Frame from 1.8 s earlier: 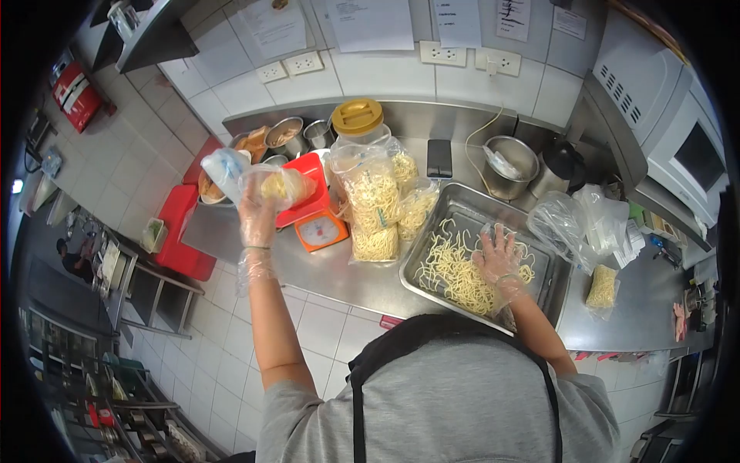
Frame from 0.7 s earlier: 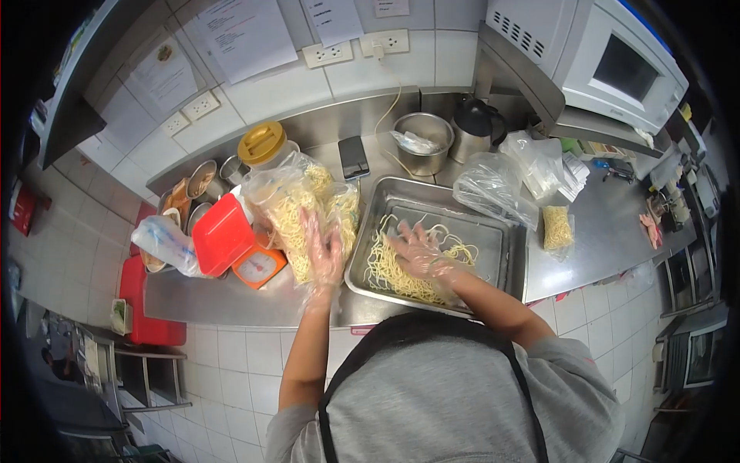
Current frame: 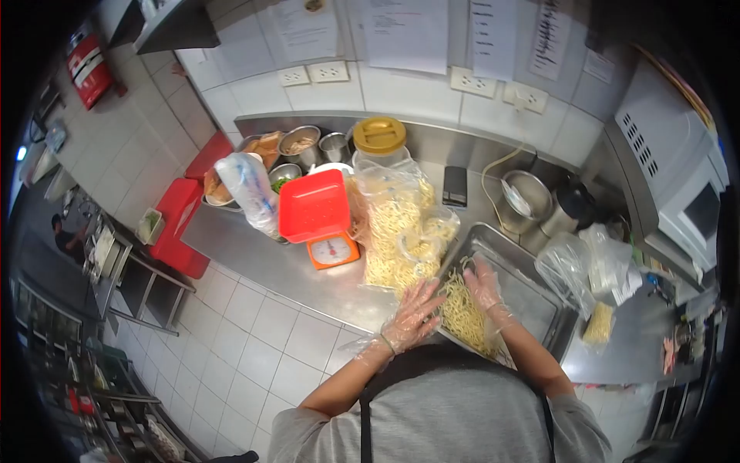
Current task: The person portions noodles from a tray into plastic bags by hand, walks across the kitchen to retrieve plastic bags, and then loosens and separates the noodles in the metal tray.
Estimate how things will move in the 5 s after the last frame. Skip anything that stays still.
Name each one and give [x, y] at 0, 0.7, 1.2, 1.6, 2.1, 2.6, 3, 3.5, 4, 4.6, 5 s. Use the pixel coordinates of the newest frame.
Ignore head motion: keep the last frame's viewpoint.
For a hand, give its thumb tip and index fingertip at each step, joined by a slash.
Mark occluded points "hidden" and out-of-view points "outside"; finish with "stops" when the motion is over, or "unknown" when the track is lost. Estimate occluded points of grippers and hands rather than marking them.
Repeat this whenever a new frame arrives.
large clear plastic noodle bag: hidden [358, 185] [369, 180] [357, 177] [364, 115] [518, 270] [510, 328] [536, 330] [527, 292] [514, 294] [520, 284]
clump of yellow noodles: hidden hidden hidden [339, 167] [331, 104] [527, 265] [528, 338] [567, 344] [550, 298] [526, 295] [538, 288]
left hand: [437, 317]/[444, 294] [324, 278]/[329, 274] [327, 281]/[331, 274] [330, 280]/[331, 270] [330, 278]/[327, 264] [389, 269]/[388, 258] [518, 300]/[521, 287] [548, 286]/[548, 279] [541, 284]/[532, 294] [500, 302]/[488, 314] [522, 281]/[530, 260]
right hand: [463, 271]/[473, 256] [341, 164]/[347, 160] [348, 182]/[354, 177] [356, 162]/[365, 164] [386, 75]/[392, 79] [514, 231]/[524, 235] [514, 304]/[522, 289] [538, 296]/[555, 277] [538, 270]/[554, 261] [538, 296]/[548, 290] [541, 266]/[542, 263]

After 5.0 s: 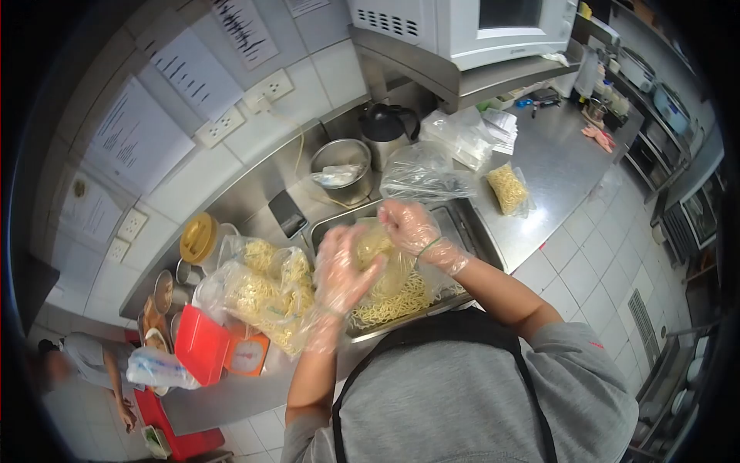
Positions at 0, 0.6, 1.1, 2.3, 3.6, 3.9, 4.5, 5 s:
large clear plastic noodle bag: [379, 257] [380, 245] [385, 244] [378, 241] [329, 219] [351, 209] [400, 222] [408, 222]
clump of yellow noodles: [380, 260] [380, 245] [387, 240] [382, 251] [385, 264] [385, 264] [389, 250] [392, 249]
left hand: [376, 255]/[364, 233] [329, 253]/[325, 255] [348, 238]/[355, 238] [327, 213]/[331, 221] [289, 231]/[308, 227] [347, 219]/[356, 203] [405, 270]/[371, 235] [394, 263]/[365, 236]
right hand: [386, 220]/[385, 216] [428, 218]/[425, 213] [403, 225]/[391, 213] [382, 204]/[378, 199] [400, 243]/[398, 199] [355, 233]/[352, 200] [391, 270]/[400, 231] [401, 256]/[403, 235]

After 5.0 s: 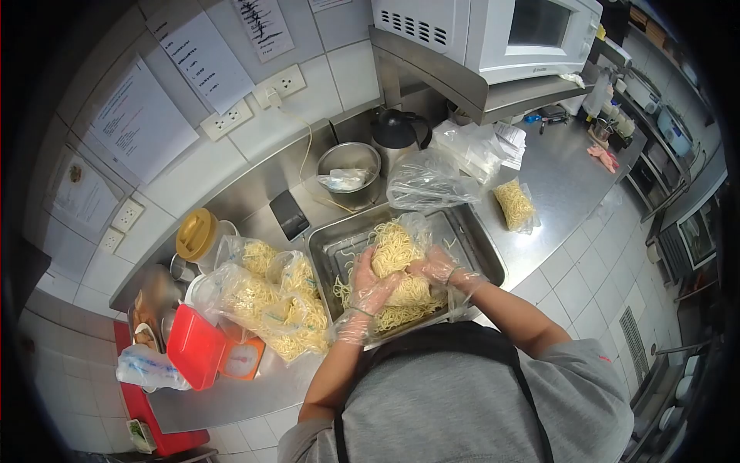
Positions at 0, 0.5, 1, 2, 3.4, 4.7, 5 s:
large clear plastic noodle bag: [416, 233] [401, 241] [418, 232] [416, 230] [400, 218] [422, 196] [422, 188]
left hand: [400, 274]/[372, 245] [406, 280]/[386, 239] [388, 263]/[378, 246] [406, 283]/[386, 241] [413, 263]/[404, 239] [385, 268]/[375, 239] [356, 266]/[360, 239]
right hand: [408, 267]/[409, 245] [412, 271]/[410, 254] [416, 261]/[418, 247] [421, 266]/[415, 237] [395, 232]/[396, 225] [423, 235]/[424, 209] [442, 212]/[440, 187]

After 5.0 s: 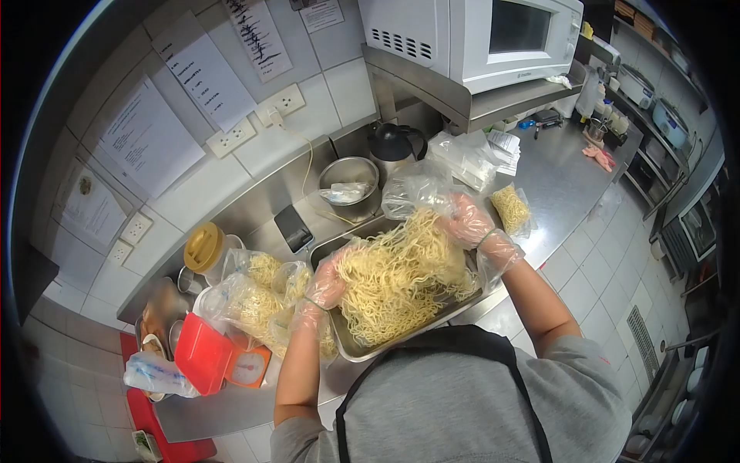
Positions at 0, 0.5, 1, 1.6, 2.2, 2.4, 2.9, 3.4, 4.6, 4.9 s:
large clear plastic noodle bag: [416, 197] [370, 275] [419, 193] [413, 233] [419, 244] [417, 240] [437, 236] [564, 246] outside outside
clump of yellow noodles: [401, 270] [393, 280] [398, 266] [398, 268] [400, 280] [397, 278] [411, 278] [425, 279] [418, 262] [416, 258]
left hand: [357, 273]/[359, 247] [383, 298]/[379, 265] [367, 276]/[358, 252] [400, 280]/[371, 232] [415, 283]/[406, 254] [410, 281]/[403, 254] [413, 274]/[407, 252] [457, 305]/[460, 276] unknown
right hand: [436, 219]/[434, 195] [386, 290]/[379, 270] [424, 229]/[422, 208] [421, 267]/[416, 247] [420, 289]/[405, 256] [413, 287]/[403, 259] [440, 277]/[438, 258] [573, 256]/[553, 256] unknown

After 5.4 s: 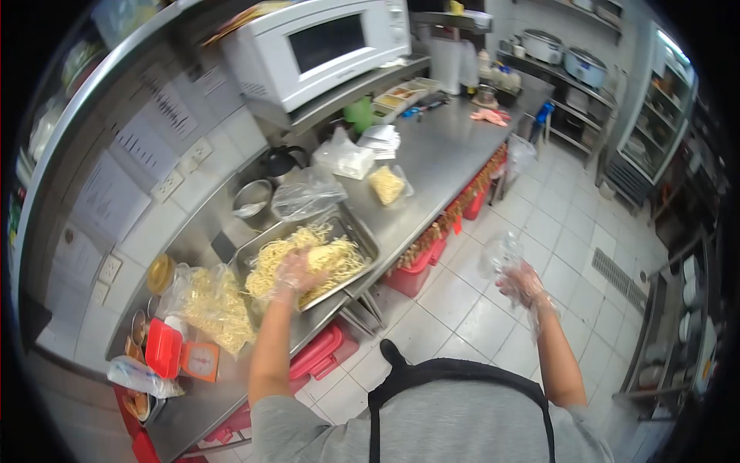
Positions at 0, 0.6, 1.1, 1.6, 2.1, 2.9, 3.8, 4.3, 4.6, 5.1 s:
large clear plastic noodle bag: [502, 256] [296, 215] [325, 165] [281, 373] outside outside hidden hidden hidden hidden
bunch of crumpled empty clear plastic bags: [308, 194] [307, 186] [282, 168] [274, 387] outside outside hidden hidden hidden hidden
clump of yellow noodles: [318, 259] [290, 282] stops
left hand: [327, 274]/[306, 245] [287, 201]/[283, 188] [298, 158]/[283, 145] [322, 356]/[261, 369] outside outside unknown
right hand: [505, 272]/[505, 263] [306, 211]/[301, 205] [287, 172]/[282, 179] [258, 348]/[249, 353] outside outside unknown

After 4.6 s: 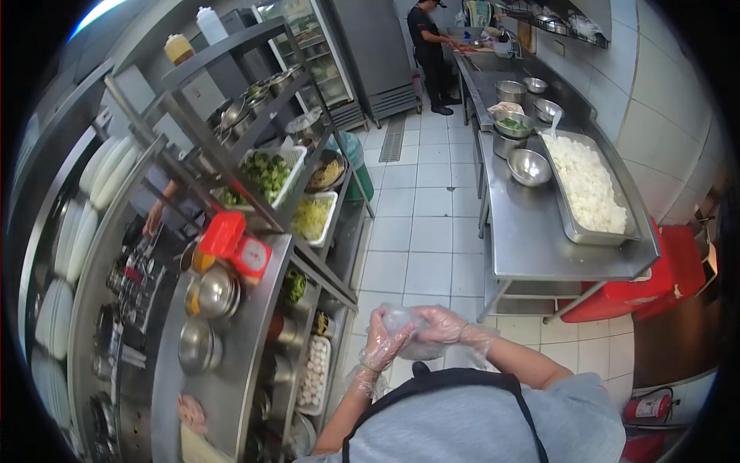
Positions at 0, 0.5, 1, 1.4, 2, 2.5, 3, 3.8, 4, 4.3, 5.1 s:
large clear plastic noodle bag: [407, 331] [409, 205] [381, 159] [345, 115] hidden hidden hidden hidden hidden hidden hidden
bunch of crumpled empty clear plastic bags: [406, 329] [409, 203] [381, 158] [345, 115] hidden hidden hidden hidden hidden hidden hidden
left hand: [414, 327]/[388, 306] [409, 214]/[409, 211] [378, 156]/[384, 162] [349, 113]/[352, 115] [453, 225]/[459, 231] [504, 322]/[516, 334] [571, 442]/[573, 444] unknown
right hand: [419, 340]/[407, 315] [413, 210]/[415, 202] [436, 197]/[444, 197] [444, 188]/[454, 190] [456, 253]/[469, 263] [446, 381]/[449, 389] outside unknown

